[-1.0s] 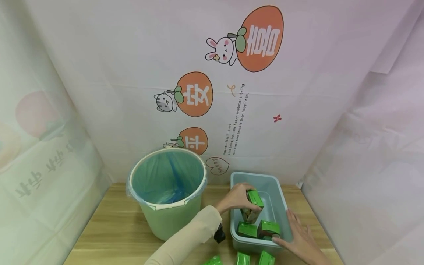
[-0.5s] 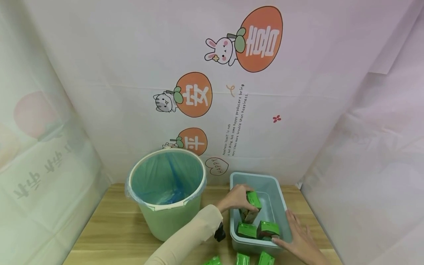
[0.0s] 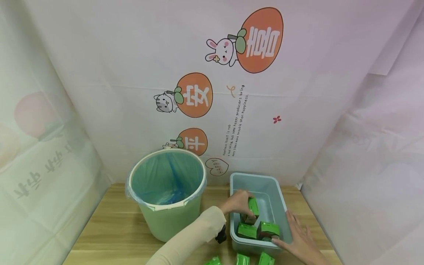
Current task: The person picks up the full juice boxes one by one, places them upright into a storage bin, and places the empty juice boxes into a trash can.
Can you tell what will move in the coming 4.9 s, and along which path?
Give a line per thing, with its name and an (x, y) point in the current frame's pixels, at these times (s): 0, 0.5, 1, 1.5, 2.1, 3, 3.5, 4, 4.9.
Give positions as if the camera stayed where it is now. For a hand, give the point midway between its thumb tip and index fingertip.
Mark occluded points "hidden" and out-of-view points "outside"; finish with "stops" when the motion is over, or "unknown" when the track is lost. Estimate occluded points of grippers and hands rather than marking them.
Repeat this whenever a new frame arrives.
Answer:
left hand: (260, 209) (258, 212) (256, 217) (255, 217) (256, 215) (256, 203) (252, 200) (242, 208) (212, 251)

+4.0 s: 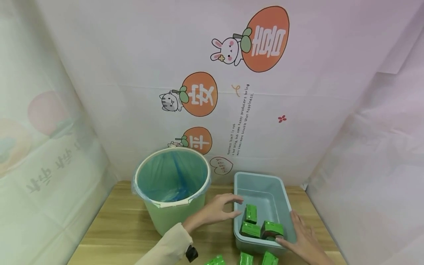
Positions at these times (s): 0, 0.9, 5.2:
left hand: (247, 208) (215, 249) unknown

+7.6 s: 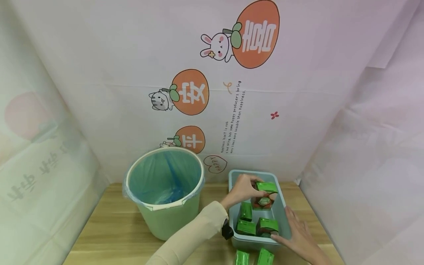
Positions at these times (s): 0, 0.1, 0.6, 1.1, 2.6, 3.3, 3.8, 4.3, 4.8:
green and brown juice box: (265, 195) (266, 196) (270, 198) (268, 204) (268, 212) stops
left hand: (270, 189) (271, 189) (275, 192) (275, 199) (267, 211) (265, 211) (265, 214) (268, 215) (269, 211)

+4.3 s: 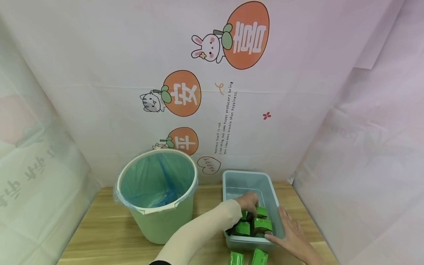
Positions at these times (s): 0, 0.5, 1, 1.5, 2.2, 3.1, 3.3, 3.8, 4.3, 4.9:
left hand: (262, 215) (263, 211) (265, 201) (265, 191) (261, 180) (214, 175) (201, 177) (168, 180) (145, 183) (130, 185)

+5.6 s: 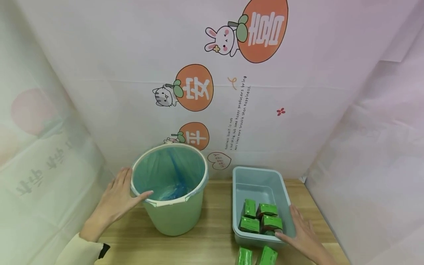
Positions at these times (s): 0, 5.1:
right hand: (288, 218) (274, 255)

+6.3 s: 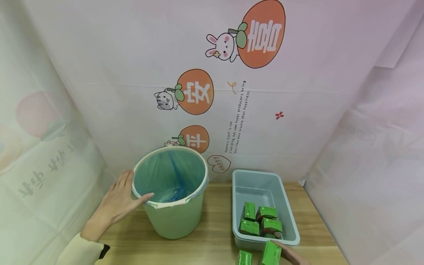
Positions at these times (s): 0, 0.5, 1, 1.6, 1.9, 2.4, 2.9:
green juice box: (271, 255) (261, 247) (252, 236) (239, 213) (232, 203) (214, 184) (198, 172)
right hand: (283, 252) (268, 240) (258, 226) (245, 205) (238, 194) (220, 175) (205, 163)

